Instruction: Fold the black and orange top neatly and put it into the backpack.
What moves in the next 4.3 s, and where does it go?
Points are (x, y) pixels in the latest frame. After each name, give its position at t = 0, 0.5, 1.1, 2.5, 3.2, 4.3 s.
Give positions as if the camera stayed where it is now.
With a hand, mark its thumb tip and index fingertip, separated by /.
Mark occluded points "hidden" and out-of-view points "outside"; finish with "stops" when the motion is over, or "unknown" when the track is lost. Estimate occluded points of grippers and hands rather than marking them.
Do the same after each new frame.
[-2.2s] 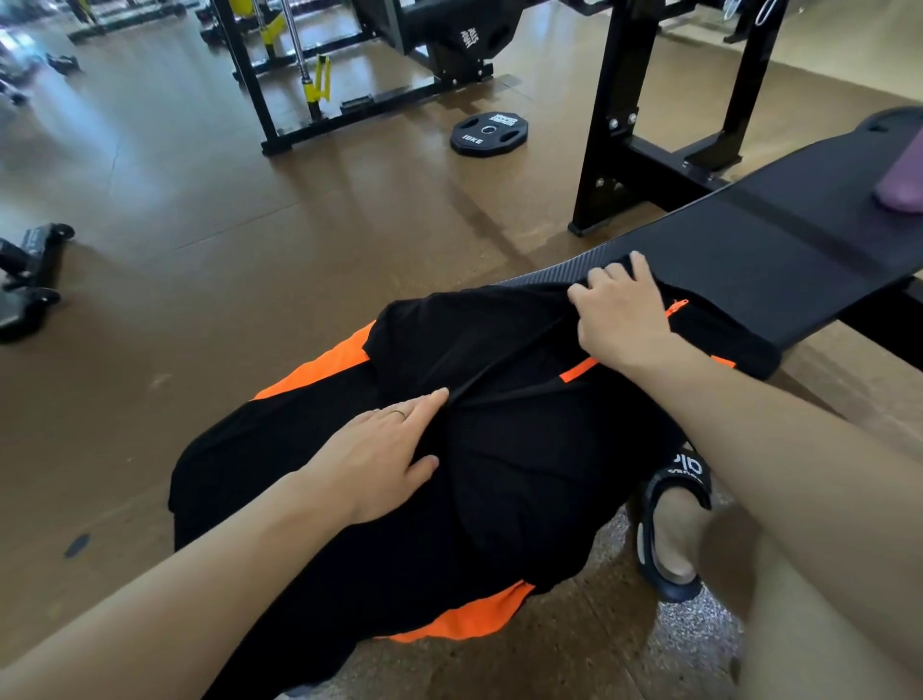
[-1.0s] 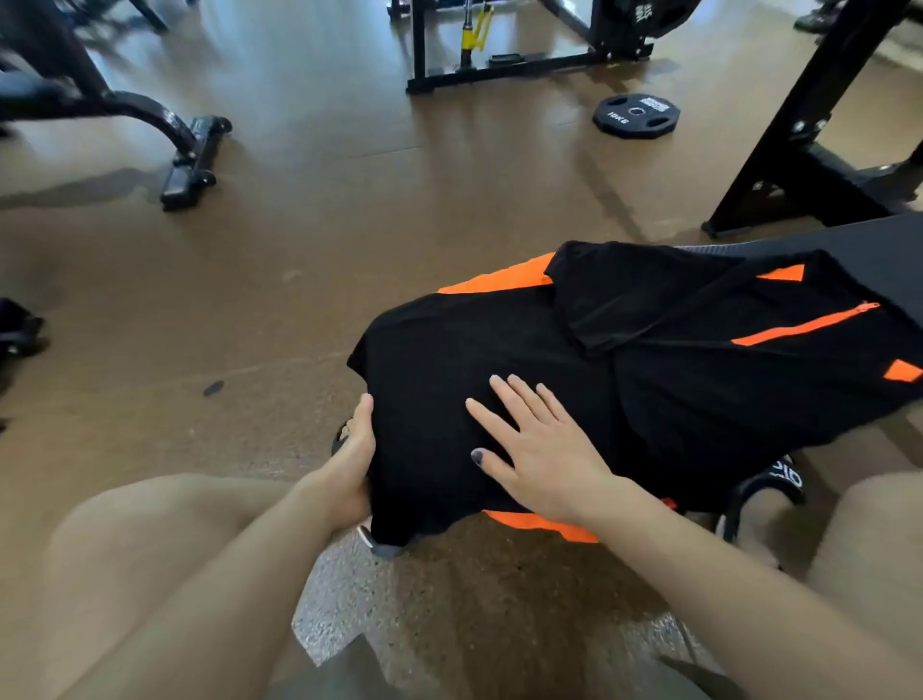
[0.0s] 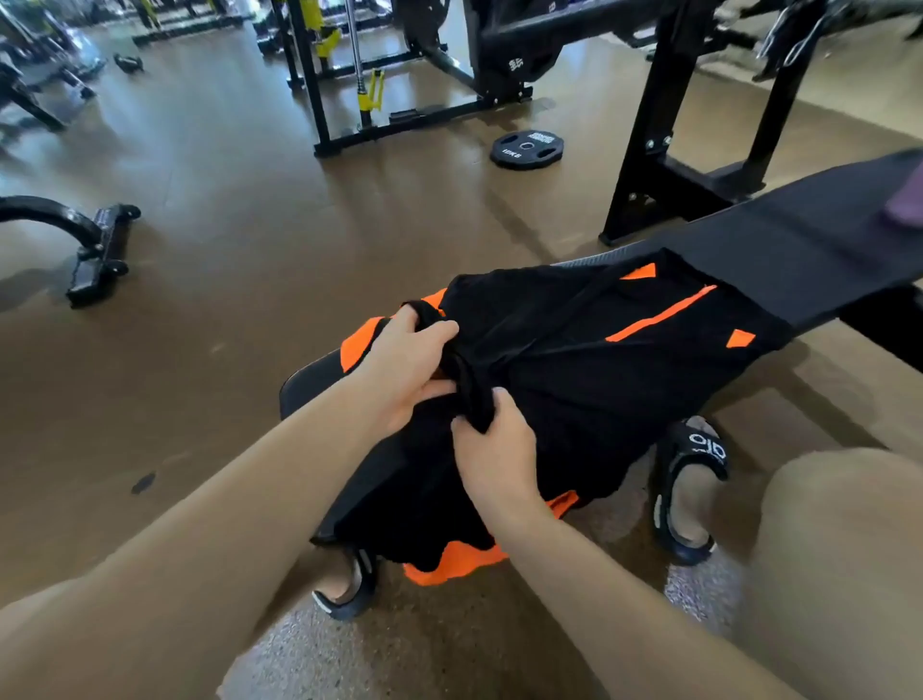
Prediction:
black and orange top: (541, 397) (584, 363) (601, 362) (602, 352) (583, 361) (486, 383)
left hand: (449, 326)/(453, 321) (534, 232)/(509, 248) (616, 298)/(605, 262) (535, 330)/(477, 330) (485, 335)/(495, 338) (372, 448)/(375, 469)
right hand: (462, 414)/(465, 417) (636, 350)/(622, 347) (692, 341)/(726, 317) (696, 286)/(726, 268) (692, 282)/(683, 278) (612, 373)/(621, 338)

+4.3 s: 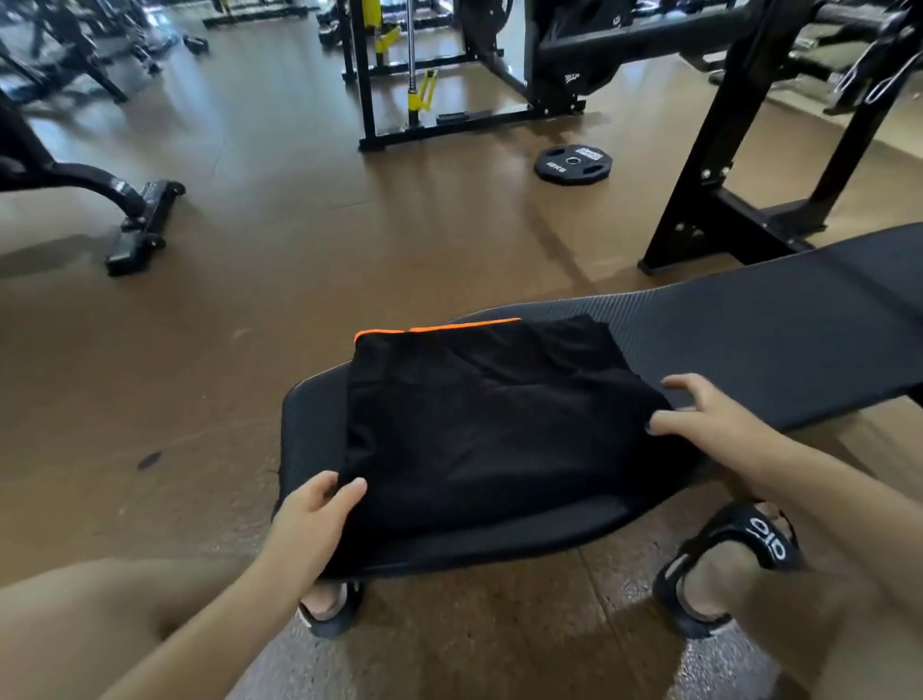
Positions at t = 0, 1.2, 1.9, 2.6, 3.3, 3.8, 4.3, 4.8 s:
black and orange top: (498, 426) (477, 436) (490, 444) (477, 463) (497, 483) (503, 470) (513, 469) (517, 470)
left hand: (366, 482)/(367, 505) (389, 383)/(377, 339) (391, 386)/(387, 370) (347, 425)/(361, 415) (443, 491)/(448, 415) (447, 503)/(451, 444) (550, 460)/(504, 401) (523, 435)/(497, 395)
right hand: (639, 434)/(653, 393) (543, 376)/(548, 352) (534, 361)/(509, 334) (572, 432)/(542, 403) (556, 460)/(537, 422) (587, 441)/(580, 393) (611, 399)/(670, 377) (597, 423)/(609, 414)

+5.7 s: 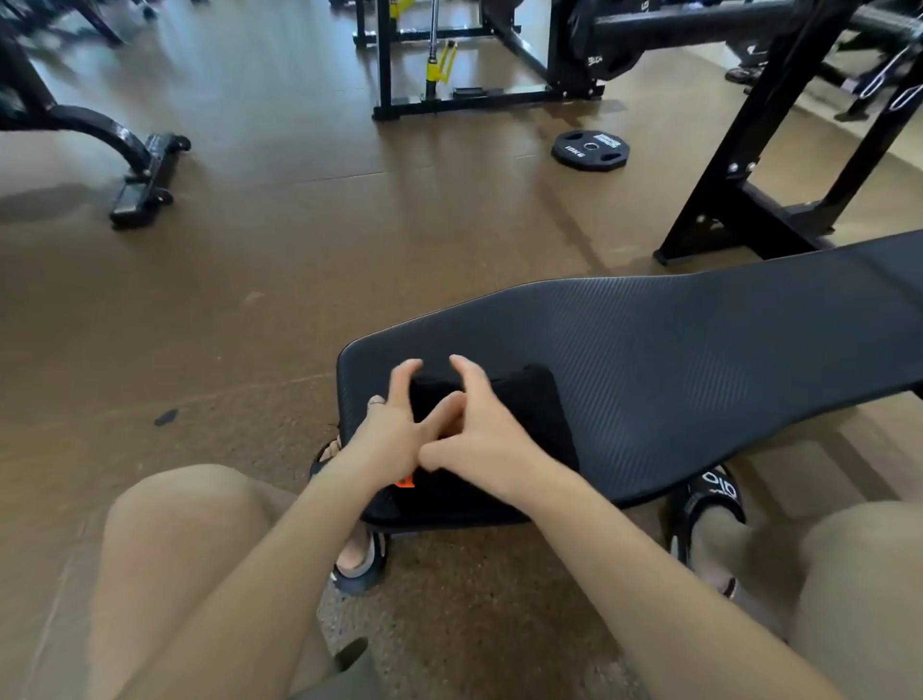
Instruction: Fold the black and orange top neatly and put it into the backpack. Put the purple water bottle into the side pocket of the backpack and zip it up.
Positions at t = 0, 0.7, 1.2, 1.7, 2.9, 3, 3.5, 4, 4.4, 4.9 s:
black and orange top: (483, 440) (482, 442) (493, 452) (658, 440) outside outside outside outside outside hidden
left hand: (455, 395)/(420, 361) (426, 371)/(431, 399) (457, 407)/(442, 406) (600, 397)/(603, 375) outside outside outside outside outside outside
right hand: (426, 458)/(447, 354) (502, 417)/(541, 420) (521, 441)/(552, 428) (745, 437)/(710, 423) outside outside outside outside outside outside

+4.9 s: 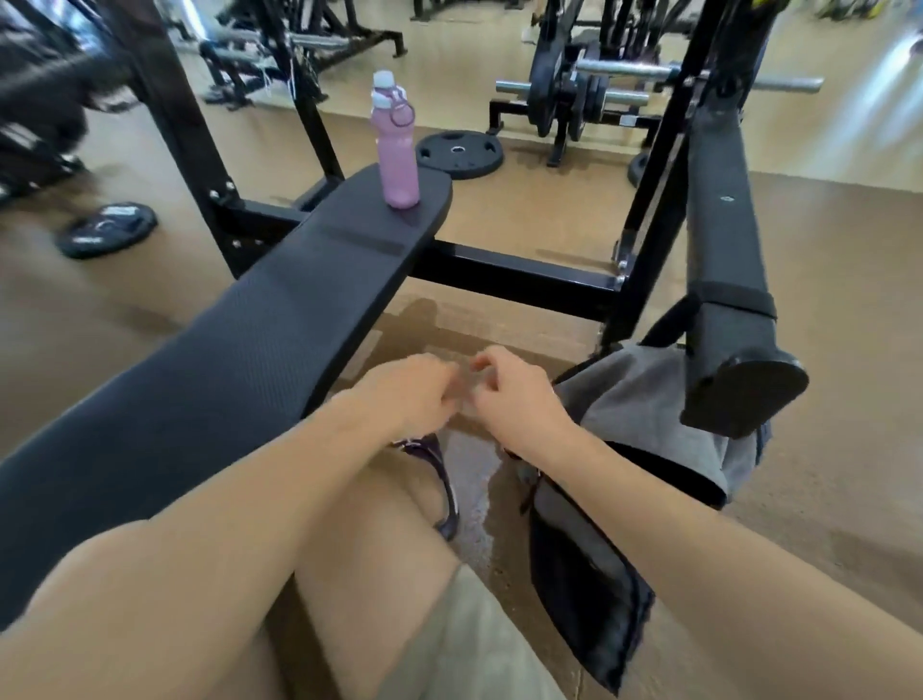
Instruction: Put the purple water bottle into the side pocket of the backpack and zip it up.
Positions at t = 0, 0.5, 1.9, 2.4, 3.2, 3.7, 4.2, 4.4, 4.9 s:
purple water bottle: (395, 144) (395, 144) (688, 335) outside (783, 621) (752, 582) (707, 564) (701, 539) (698, 546)
gray and black backpack: (635, 462) (635, 462) (635, 462) (635, 462) (575, 461) (570, 459) (562, 453) stops
left hand: (456, 395)/(454, 389) (374, 258)/(352, 225) (597, 498)/(595, 361) outside/(897, 693) (693, 516)/(652, 537) (660, 490)/(657, 516) (670, 510)/(656, 532) (661, 513)/(652, 544) (662, 516)/(648, 551)
right hand: (482, 381)/(474, 357) (377, 222)/(418, 210) (609, 429)/(671, 354) outside (798, 666)/(777, 667) (750, 609)/(751, 591) (695, 582)/(711, 541) (700, 539)/(699, 521) (692, 594)/(687, 545)

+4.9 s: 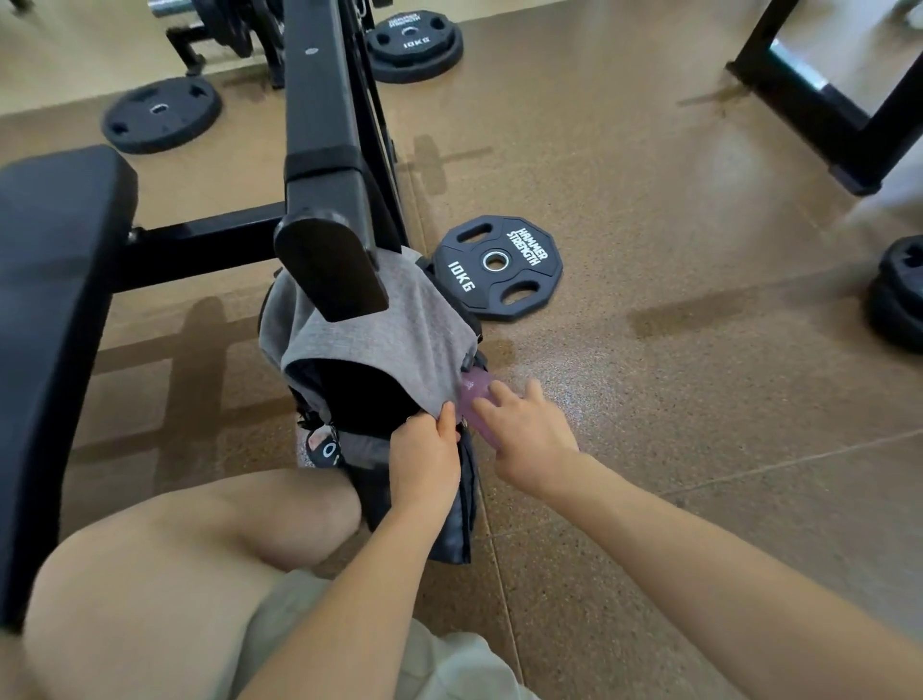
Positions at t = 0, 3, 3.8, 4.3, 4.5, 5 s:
purple water bottle: (482, 404) (585, 455) (575, 454) (555, 458) (545, 453) (461, 401)
gray and black backpack: (381, 387) (427, 388) (440, 384) (428, 387) stops
left hand: (444, 397)/(453, 432) (553, 504)/(546, 439) (537, 481)/(529, 406) (563, 487)/(542, 427) (539, 485)/(539, 421) (415, 526)/(463, 488)
right hand: (499, 444)/(483, 406) (571, 466)/(575, 465) (598, 459)/(606, 464) (582, 480)/(592, 481) (577, 475)/(584, 478) (552, 453)/(552, 450)

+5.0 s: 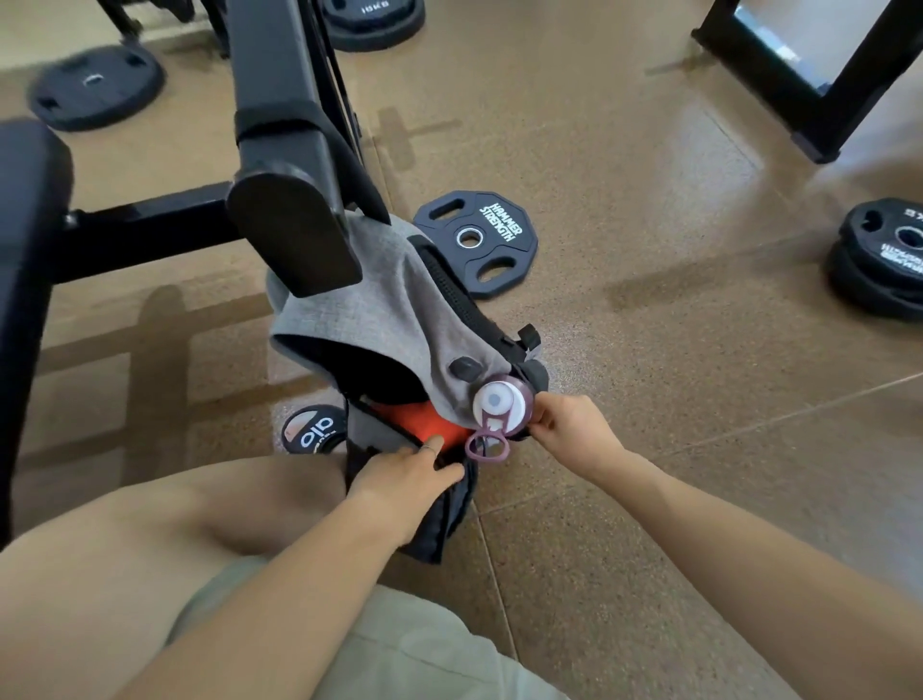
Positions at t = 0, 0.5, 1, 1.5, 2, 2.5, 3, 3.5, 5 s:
gray and black backpack: (404, 368) (401, 370) (373, 354) (361, 360) (376, 357) (369, 371) (362, 365) (358, 355) (369, 351)
left hand: (401, 509)/(449, 468) (419, 471)/(448, 460) (364, 452)/(358, 442) (323, 419)/(323, 432) (300, 397)/(304, 374) (419, 467)/(427, 411) (420, 423)/(422, 404) (398, 361)/(397, 359) (250, 423)/(259, 441)
right hand: (536, 428)/(536, 424) (537, 411)/(534, 405) (487, 422)/(471, 385) (444, 412)/(439, 401) (475, 421)/(486, 428) (448, 386)/(456, 415) (453, 427)/(465, 429) (435, 378)/(442, 376) (268, 359)/(292, 359)

